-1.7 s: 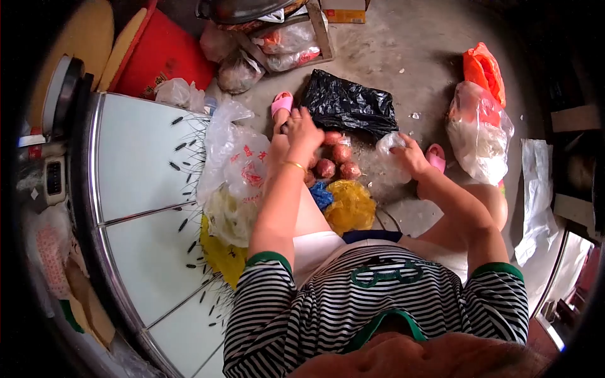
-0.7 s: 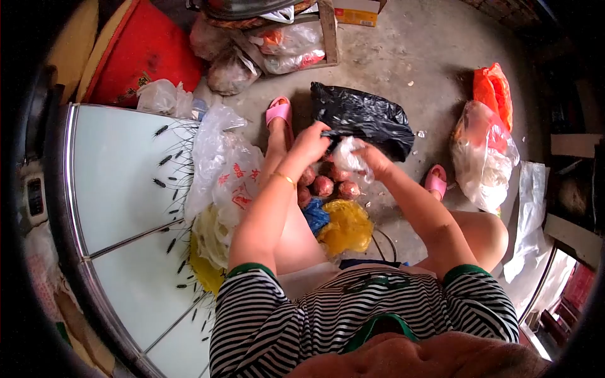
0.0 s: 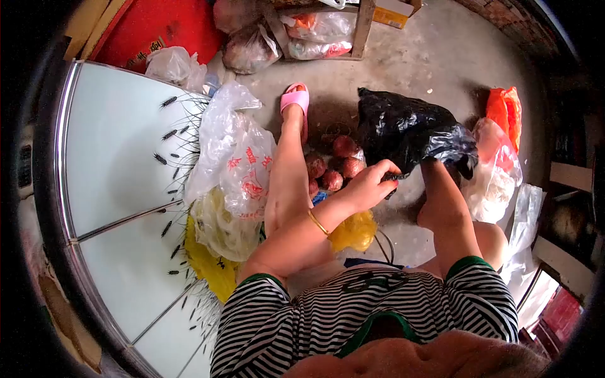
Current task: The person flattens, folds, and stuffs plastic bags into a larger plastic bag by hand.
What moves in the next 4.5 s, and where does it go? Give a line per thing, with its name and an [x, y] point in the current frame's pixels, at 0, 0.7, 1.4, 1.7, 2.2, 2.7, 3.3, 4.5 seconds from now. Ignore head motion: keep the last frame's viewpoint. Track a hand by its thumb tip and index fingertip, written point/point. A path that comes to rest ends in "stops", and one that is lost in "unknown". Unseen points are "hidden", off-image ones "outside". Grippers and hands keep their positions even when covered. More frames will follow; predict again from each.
black plastic bag: [411, 132] [373, 125] [364, 126] [358, 138] [381, 141] stops
translucent white plastic bag: [219, 128] [219, 128] [219, 128] [224, 127] [194, 75] [341, 103] [412, 162] [405, 172]
left hand: [395, 183]/[397, 172] [381, 160]/[372, 142] [232, 136]/[204, 125] [196, 177]/[190, 173] [134, 239]/[122, 224] [354, 188]/[349, 164] [435, 234]/[444, 183] [419, 202]/[418, 180]
right hand: [396, 147]/[395, 147] [392, 159]/[393, 160] [392, 129]/[388, 127] [412, 146]/[407, 139] [417, 139]/[443, 83] [417, 165]/[375, 143] [447, 215]/[442, 203] [435, 181]/[435, 171]

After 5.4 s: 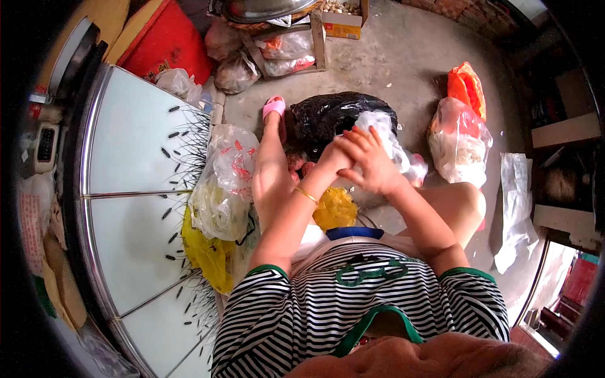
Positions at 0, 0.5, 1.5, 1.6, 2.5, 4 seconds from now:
black plastic bag: [331, 117] [331, 117] [331, 117] [335, 107] [317, 106] [382, 110]
translucent white plastic bag: [383, 137] [362, 149] [351, 135] [344, 132] hidden hidden
clear plastic bag with red print: [236, 161] [236, 161] [236, 161] [236, 161] [236, 161] [324, 108]
left hand: [354, 155]/[354, 146] [364, 144]/[358, 132] [340, 147]/[333, 136] [331, 145]/[321, 135] [323, 122]/[318, 110] [354, 148]/[357, 132]
right hand: [347, 168]/[343, 136] [359, 155]/[358, 136] [351, 132]/[349, 130] [345, 129]/[344, 129] [345, 117]/[345, 112] [349, 114]/[345, 100]

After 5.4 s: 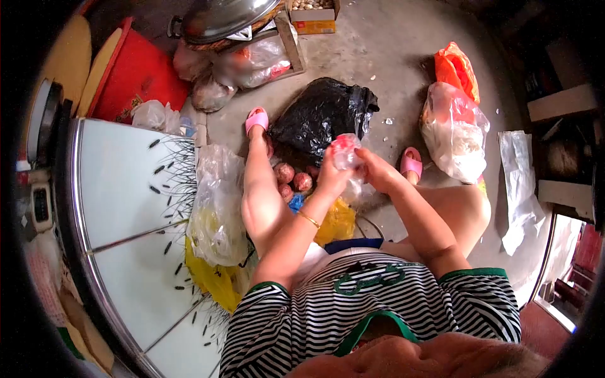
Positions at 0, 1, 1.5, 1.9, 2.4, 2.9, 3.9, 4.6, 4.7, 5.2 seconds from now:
black plastic bag: [324, 115] [316, 112] [327, 124] [311, 141] [318, 144] [322, 161] [289, 234] outside stops
clear plastic bag with red print: [347, 156] [368, 178] [297, 132] hidden hidden hidden hidden hidden hidden hidden
clear plastic bag: [217, 225] [217, 225] [217, 225] [217, 225] [217, 225] [217, 225] [187, 226] [225, 178] [247, 168] [330, 239]
left hand: [354, 167]/[339, 144] [363, 170]/[363, 160] [301, 127]/[291, 119] [357, 152]/[361, 151] [364, 158]/[360, 157] [365, 173]/[359, 171] [169, 237]/[169, 230] [221, 201]/[227, 178] [244, 194]/[248, 179] [308, 236]/[291, 190]
right hand: [356, 150]/[346, 152] [363, 95]/[358, 91] [380, 127]/[357, 108] [370, 188]/[350, 169] [371, 187]/[354, 160] [373, 192]/[365, 172] [347, 203]/[335, 175] [246, 244]/[223, 205] [259, 221]/[250, 191] [310, 230]/[283, 202]

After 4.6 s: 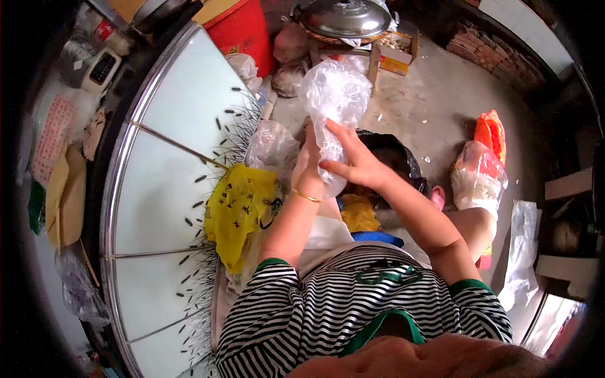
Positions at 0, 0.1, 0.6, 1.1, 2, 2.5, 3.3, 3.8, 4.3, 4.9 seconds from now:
black plastic bag: [389, 159] [389, 159] [389, 159] [389, 159] [376, 134] [358, 134] [365, 168] [392, 179] stops
clear plastic bag: [336, 109] [352, 110] [393, 177] [406, 156] hidden hidden hidden hidden hidden hidden
yellow plastic bag with black print: [238, 210] [238, 210] [238, 210] [238, 210] [238, 210] [238, 210] [227, 194] [241, 120] [339, 83] [373, 88]
left hand: [325, 121]/[331, 113] [343, 126]/[348, 119] [386, 163]/[385, 129] [396, 149]/[394, 131] [364, 141]/[362, 135] [356, 131]/[351, 122] [222, 188]/[219, 183] [253, 134]/[252, 127] [275, 103]/[242, 76] [355, 82]/[352, 65]
right hand: [332, 158]/[333, 119] [350, 144]/[353, 121] [392, 154]/[384, 127] [406, 144]/[403, 130] [366, 148]/[367, 147] [367, 150]/[369, 148] [377, 167]/[373, 164] [271, 118]/[277, 91] [381, 72]/[368, 66] [392, 99]/[388, 80]

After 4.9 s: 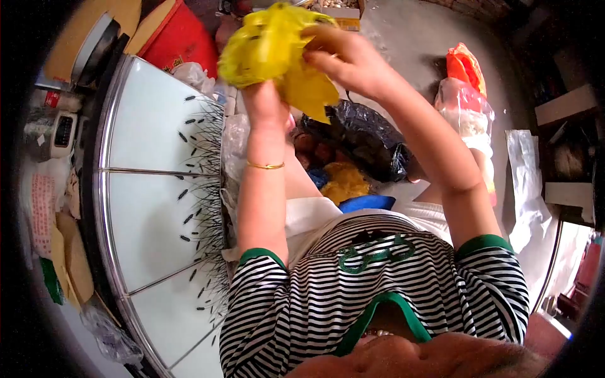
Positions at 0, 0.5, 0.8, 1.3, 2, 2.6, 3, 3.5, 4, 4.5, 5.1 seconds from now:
black plastic bag: [369, 137] [369, 137] [369, 137] [407, 139] [398, 123] [402, 113] [396, 112] [387, 108] [375, 113] [302, 155] [302, 155]
yellow plastic bag with black print: [276, 57] [317, 89] [307, 83] [362, 130] [382, 129] [392, 130] [363, 137] [361, 142] [358, 147] stops
clear plastic bag with green print: hidden hidden hidden hidden hidden hidden hidden hidden hidden [257, 216] [216, 203]
left hand: [271, 56]/[266, 39] [323, 80]/[318, 57] [302, 80]/[302, 61] [350, 105]/[368, 108] [388, 127]/[386, 128] [394, 139]/[391, 137] [396, 145]/[393, 144] [397, 143]/[395, 139] [294, 131]/[295, 116] [249, 224]/[229, 216] [198, 211]/[200, 209]
right hand: [311, 59]/[305, 40] [343, 61]/[328, 52] [389, 93]/[402, 95] [415, 142]/[418, 119] [399, 152]/[400, 124] [420, 137]/[422, 113] [416, 141]/[416, 116] [422, 136]/[423, 111] [423, 136]/[420, 113] [414, 132]/[412, 111] [382, 108]/[379, 87]

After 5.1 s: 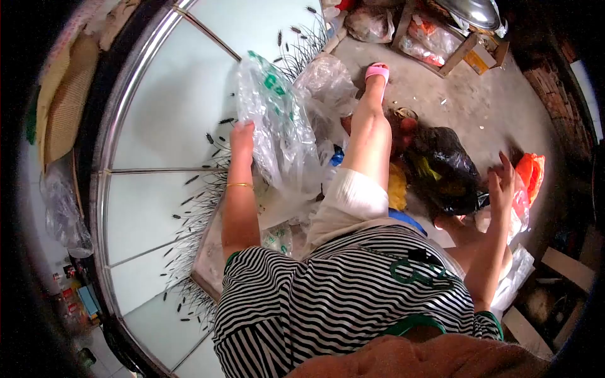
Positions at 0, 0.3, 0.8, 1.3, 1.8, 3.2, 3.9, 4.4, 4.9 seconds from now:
black plastic bag: [444, 170] [444, 170] [444, 170] [444, 170] [462, 156] [439, 147] [445, 164] [439, 149] [457, 151]
clear plastic bag with green print: [277, 128] [277, 89] [442, 80] [501, 136] [467, 210] hidden hidden hidden hidden
crinkled translucent plastic bag: [326, 87] [326, 87] [326, 87] [326, 87] [326, 87] [326, 87] [326, 87] [322, 85] [290, 65]
left hand: [252, 123]/[252, 121] [246, 93]/[252, 78] [391, 46]/[389, 25] [500, 114]/[506, 102] [429, 167]/[439, 150] [459, 154]/[457, 147] [367, 95]/[363, 76] [316, 116]/[312, 109] [260, 58]/[253, 46]
right hand: [490, 173]/[499, 155] [428, 119]/[432, 77] [488, 111]/[491, 86] [503, 140]/[521, 110] [473, 192]/[465, 176] [441, 156]/[441, 150] [448, 169]/[446, 161] [467, 169]/[462, 159] [314, 99]/[320, 64]

